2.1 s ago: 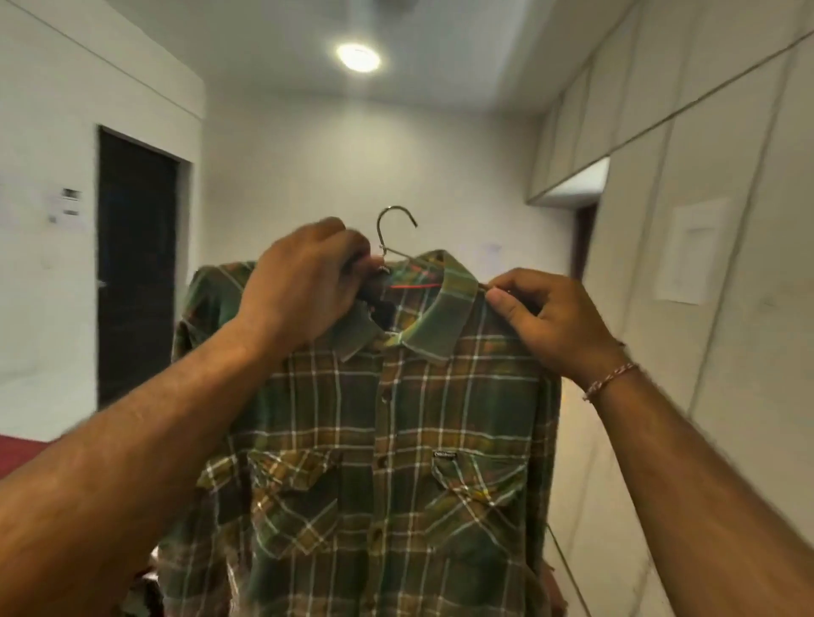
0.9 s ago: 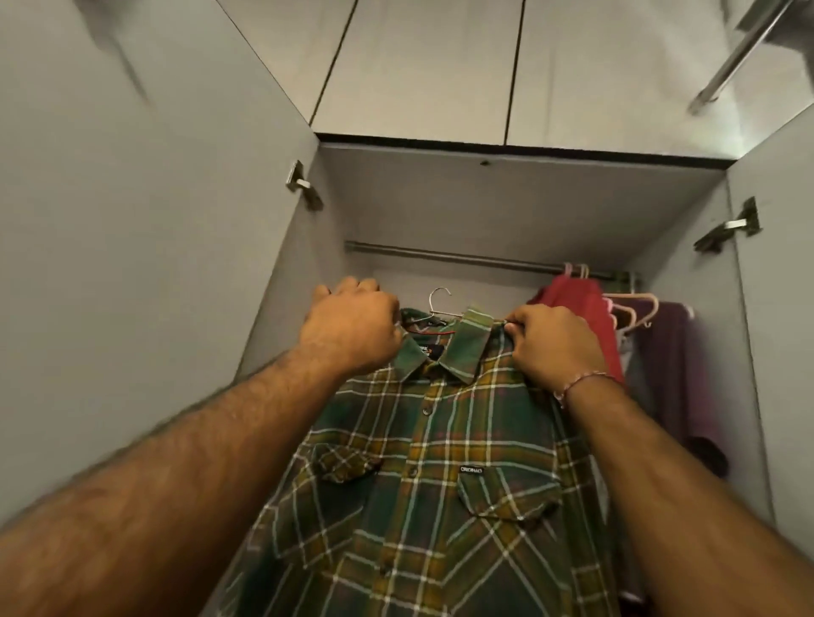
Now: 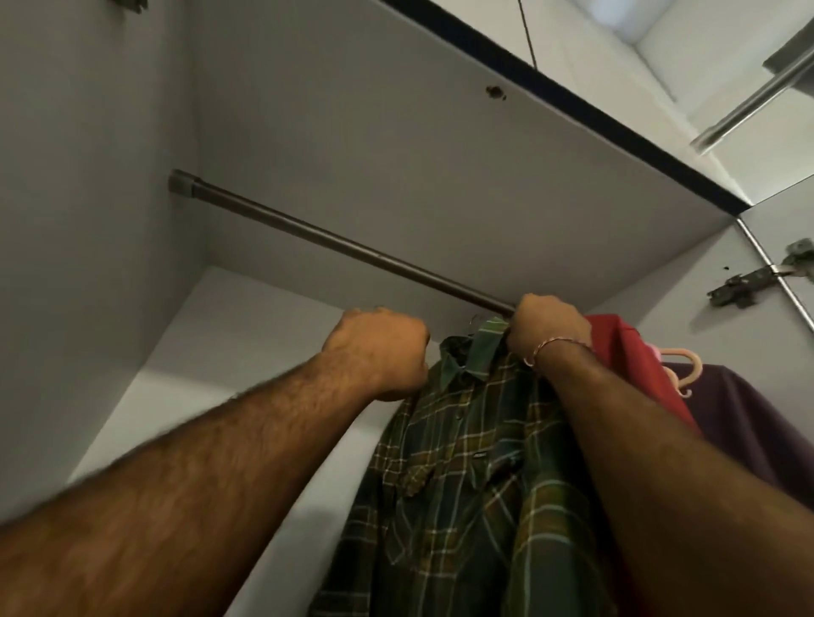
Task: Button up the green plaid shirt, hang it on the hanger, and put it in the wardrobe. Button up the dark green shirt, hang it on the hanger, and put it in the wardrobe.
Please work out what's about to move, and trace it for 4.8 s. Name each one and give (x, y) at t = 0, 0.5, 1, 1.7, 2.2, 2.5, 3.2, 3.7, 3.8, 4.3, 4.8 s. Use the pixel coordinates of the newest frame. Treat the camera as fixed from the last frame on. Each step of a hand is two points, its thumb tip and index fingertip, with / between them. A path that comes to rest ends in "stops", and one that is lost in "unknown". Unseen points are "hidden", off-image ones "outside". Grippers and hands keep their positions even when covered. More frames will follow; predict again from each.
green plaid shirt: (464, 483) (480, 474) (505, 558) hidden hidden hidden hidden hidden hidden hidden hidden
left hand: (422, 361)/(409, 359) (444, 391)/(433, 388) (468, 426)/(466, 380) unknown
right hand: (520, 331)/(521, 324) (528, 312)/(532, 311) (540, 349)/(538, 314) unknown

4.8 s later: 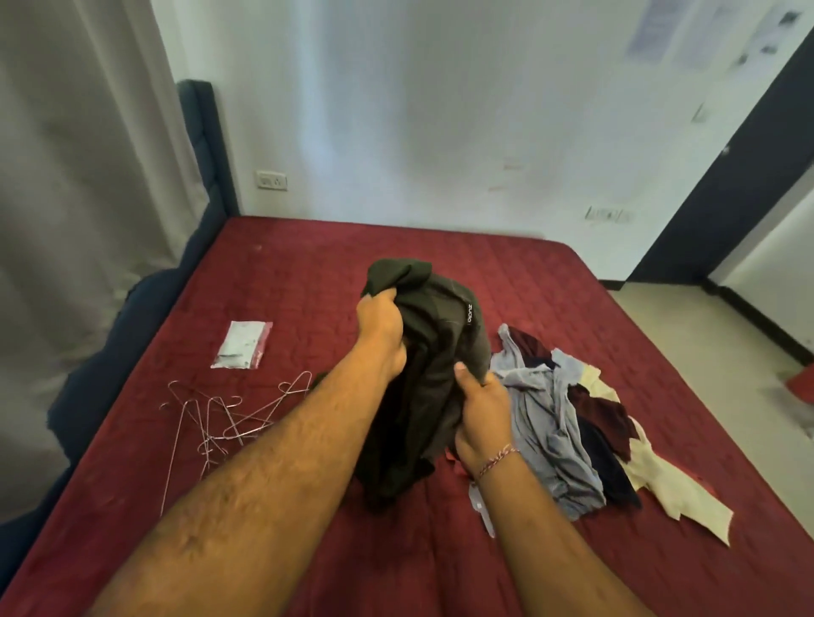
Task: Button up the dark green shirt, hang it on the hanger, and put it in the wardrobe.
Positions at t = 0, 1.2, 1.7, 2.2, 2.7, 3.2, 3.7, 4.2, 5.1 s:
dark green shirt: (420, 369) (463, 318) (492, 319) (376, 358) (382, 400) (448, 485) (385, 558) outside outside
left hand: (400, 293)/(407, 286) (309, 152)/(315, 158) (298, 29)/(307, 33) (186, 39)/(207, 58) (221, 122)/(235, 121) outside (264, 345)/(266, 340) (344, 545)/(346, 532) (362, 585)/(364, 548)
right hand: (451, 368)/(444, 362) (710, 121)/(699, 138) (725, 160)/(701, 179) (668, 180)/(678, 200) (598, 277)/(592, 287) outside (558, 441)/(573, 447) (417, 548)/(417, 547) (414, 573)/(416, 574)

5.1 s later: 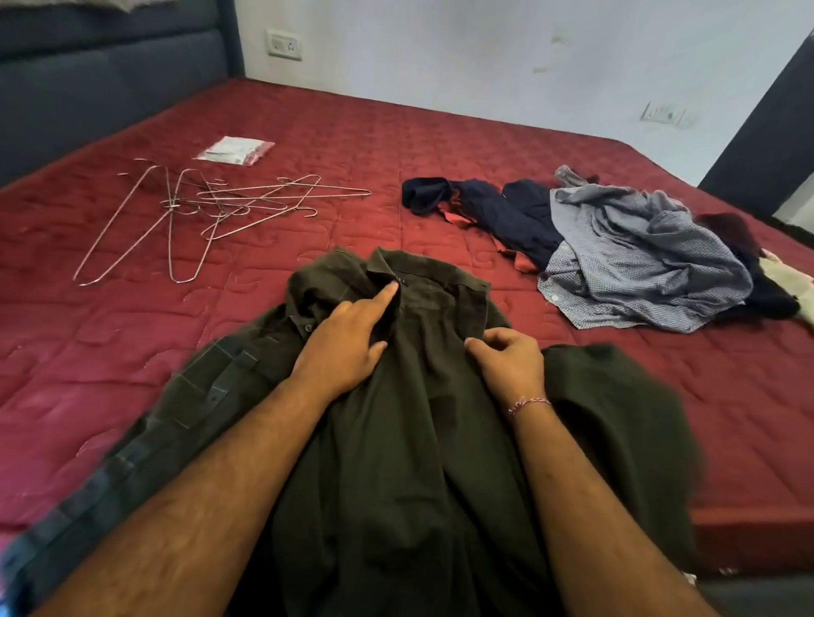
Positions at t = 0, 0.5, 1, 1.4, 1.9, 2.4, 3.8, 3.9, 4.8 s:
dark green shirt: (413, 439) (402, 448) (400, 430) (398, 444) (401, 448) (402, 448) (387, 450) (384, 453) (402, 475)
left hand: (386, 346)/(391, 282) (358, 349)/(358, 348) (392, 296)/(384, 294) (398, 353)/(398, 335) (399, 352)/(398, 343) (391, 353)/(392, 337) (375, 370)/(374, 357) (365, 379)/(366, 369) (384, 415)/(393, 405)
right hand: (466, 340)/(469, 344) (469, 338)/(475, 344) (423, 330)/(428, 337) (410, 352)/(414, 357) (412, 351)/(416, 353) (419, 360)/(406, 349) (429, 391)/(430, 376) (430, 386)/(430, 383) (436, 415)/(427, 400)

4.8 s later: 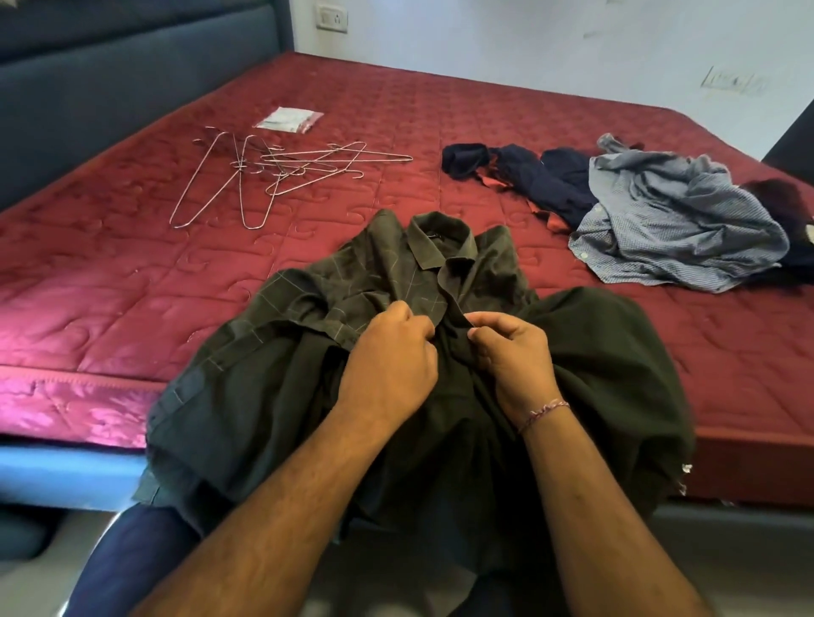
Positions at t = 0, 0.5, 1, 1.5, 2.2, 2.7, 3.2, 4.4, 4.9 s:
left hand: (427, 329)/(433, 324) (420, 348)/(414, 345) (407, 339)/(393, 342) (424, 321)/(419, 328) (424, 317)/(428, 319) (428, 319)/(432, 324) (431, 326)/(431, 330) (426, 327)/(436, 332) (383, 292)/(386, 292)
right hand: (469, 338)/(462, 325) (462, 345)/(462, 353) (456, 342)/(456, 350) (465, 321)/(465, 328) (439, 326)/(441, 319) (440, 327)/(443, 318) (439, 328)/(443, 318) (437, 334)/(434, 320) (488, 315)/(486, 314)

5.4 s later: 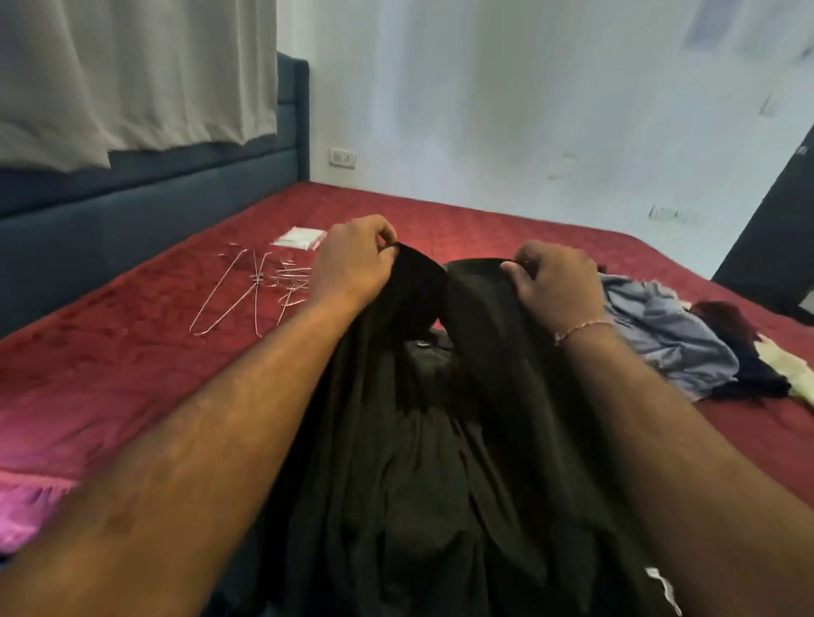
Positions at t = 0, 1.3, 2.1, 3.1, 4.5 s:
dark green shirt: (432, 439) (413, 488) (411, 489) (417, 499) (422, 482)
left hand: (390, 249)/(396, 243) (408, 485)/(400, 459) (403, 488)/(410, 463) (400, 540)/(400, 522) (410, 478)/(424, 467)
right hand: (508, 266)/(521, 273) (419, 491)/(422, 479) (414, 495)/(412, 475) (449, 540)/(450, 532) (441, 473)/(446, 468)

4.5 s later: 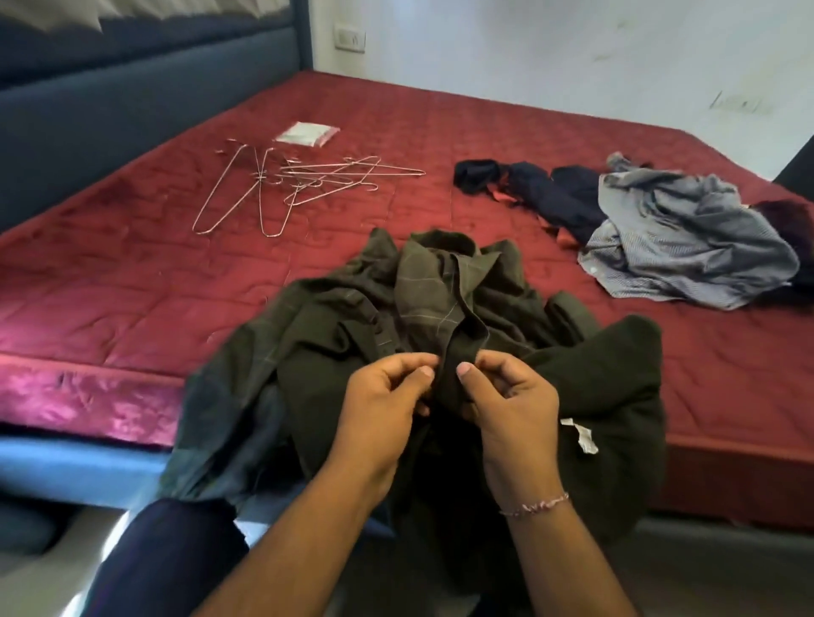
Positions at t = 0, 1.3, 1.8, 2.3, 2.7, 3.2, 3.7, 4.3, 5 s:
dark green shirt: (439, 375) (436, 386) (434, 388) (427, 389) (436, 398) (453, 346) (440, 361) (444, 372) (436, 378)
left hand: (426, 371)/(442, 361) (432, 366)/(434, 366) (433, 358)/(447, 366) (414, 350)/(429, 357) (389, 337)/(397, 331) (398, 105)/(411, 99) (440, 339)/(435, 310) (453, 352)/(457, 352) (441, 367)/(454, 372)
right hand: (459, 367)/(465, 362) (457, 380)/(450, 365) (444, 371)/(444, 356) (440, 392)/(444, 379) (494, 361)/(492, 360) (548, 148)/(561, 162) (460, 336)/(462, 334) (465, 359)/(469, 341) (460, 380)/(451, 356)

